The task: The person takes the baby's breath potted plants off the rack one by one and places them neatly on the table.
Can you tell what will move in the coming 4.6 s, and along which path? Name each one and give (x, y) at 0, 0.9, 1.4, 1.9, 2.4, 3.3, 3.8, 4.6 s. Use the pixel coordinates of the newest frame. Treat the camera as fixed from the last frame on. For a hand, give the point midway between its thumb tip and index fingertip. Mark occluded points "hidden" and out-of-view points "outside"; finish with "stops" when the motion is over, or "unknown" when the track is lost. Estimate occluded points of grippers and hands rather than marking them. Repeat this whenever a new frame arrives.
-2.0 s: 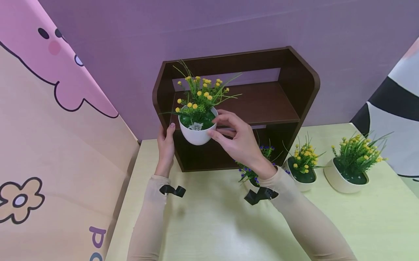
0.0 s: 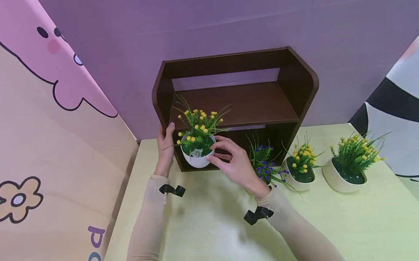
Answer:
yellow flower plant in round white pot: (198, 143) (200, 153) (201, 158) (203, 163) (205, 168) (209, 172) stops
right hand: (217, 153) (219, 164) (219, 169) (220, 174) (222, 179) (223, 183) stops

